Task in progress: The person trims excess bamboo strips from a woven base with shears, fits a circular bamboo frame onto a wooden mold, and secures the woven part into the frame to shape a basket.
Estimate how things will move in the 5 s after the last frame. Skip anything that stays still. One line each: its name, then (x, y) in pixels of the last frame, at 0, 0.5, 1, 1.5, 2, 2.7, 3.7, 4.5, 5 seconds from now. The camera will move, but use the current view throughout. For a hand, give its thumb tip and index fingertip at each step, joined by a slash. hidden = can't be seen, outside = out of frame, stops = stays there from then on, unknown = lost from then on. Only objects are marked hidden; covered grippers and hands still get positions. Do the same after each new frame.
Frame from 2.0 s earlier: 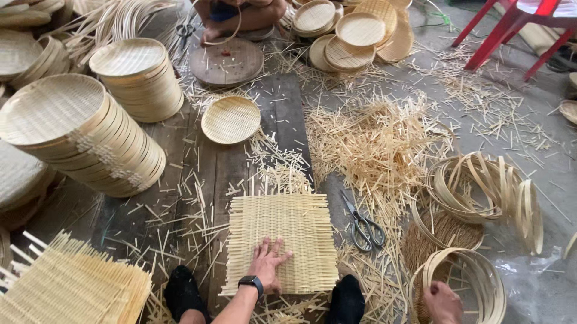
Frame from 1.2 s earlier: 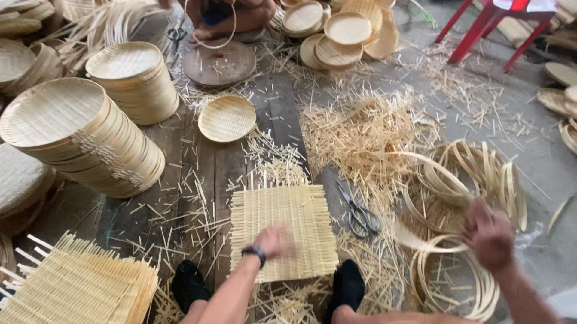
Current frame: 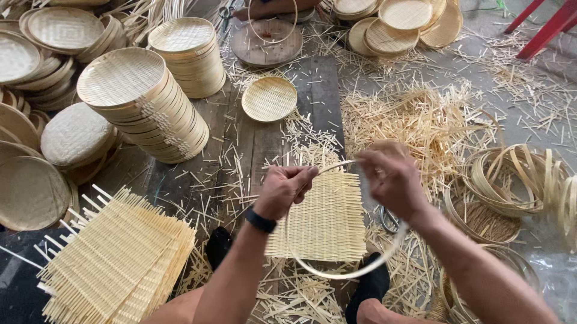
thin bamboo hoop: (346, 220) (331, 183) (346, 245) (327, 169) (328, 187) (312, 205) (310, 217) (312, 225) (314, 224)
left hand: (307, 169)/(313, 177) (325, 182)/(324, 175) (312, 165)/(313, 201) (265, 159)/(277, 164) (271, 157)/(271, 174) (272, 186)/(271, 188) (270, 215)/(268, 215) (276, 216)/(273, 216) (285, 200)/(282, 192)
right hand: (362, 160)/(360, 157) (340, 182)/(338, 175) (324, 196)/(326, 197) (396, 156)/(378, 159) (385, 163)/(370, 173) (353, 197)/(355, 195) (346, 215)/(350, 214) (349, 220)/(353, 217) (307, 242)/(313, 217)

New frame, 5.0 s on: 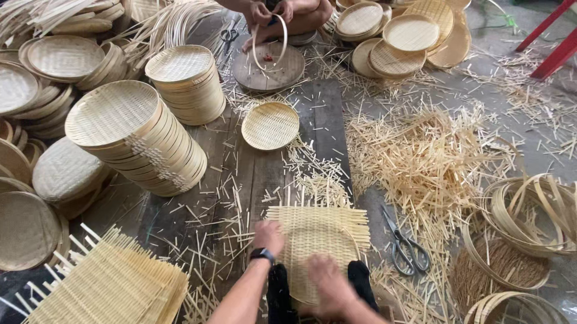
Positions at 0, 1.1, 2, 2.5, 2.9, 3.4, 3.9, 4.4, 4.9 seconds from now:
thin bamboo hoop: (319, 264) (320, 249) (318, 246) (317, 248) (318, 250) (319, 246) (323, 246) (320, 246) (316, 245)
square woven bamboo mat: (317, 255) (318, 243) (318, 245) (318, 247) (318, 249) (319, 245) (324, 243) (320, 246) (318, 245)
left hand: (288, 236)/(284, 227) (312, 212)/(317, 210) (318, 211)/(311, 216) (319, 213)/(309, 221) (319, 211)/(308, 220) (319, 211)/(309, 217) (306, 210)/(298, 222) (306, 210)/(304, 218) (318, 222)/(299, 217)
right hand: (311, 290)/(318, 259) (304, 273)/(301, 261) (328, 213)/(327, 213) (340, 214)/(342, 227) (341, 213)/(343, 228) (338, 208)/(340, 227) (335, 209)/(340, 222) (320, 205)/(327, 223) (427, 237)/(434, 243)

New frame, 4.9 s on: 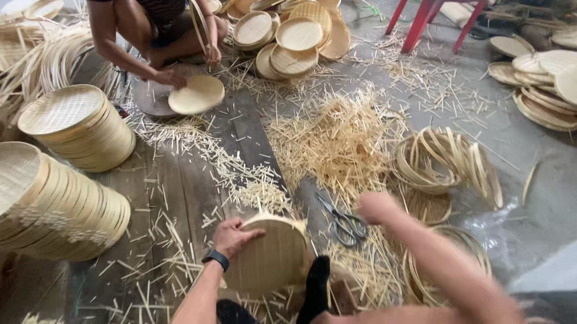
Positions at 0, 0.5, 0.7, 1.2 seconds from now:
thin bamboo hoop: (265, 255) (279, 260) (279, 259) (276, 242)
square woven bamboo mat: (265, 255) (279, 260) (279, 259) (276, 242)
round wooden mold: hidden (277, 258) (277, 256) (276, 239)
dark metal shears: (343, 221) (343, 221) (355, 219) (357, 233)
left hand: (260, 232)/(241, 233) (267, 294)/(266, 281) (290, 264)/(250, 250) (293, 258)/(254, 225)
right hand: (359, 211)/(366, 214) (366, 248)/(373, 245) (355, 244)/(361, 227) (361, 252)/(369, 240)

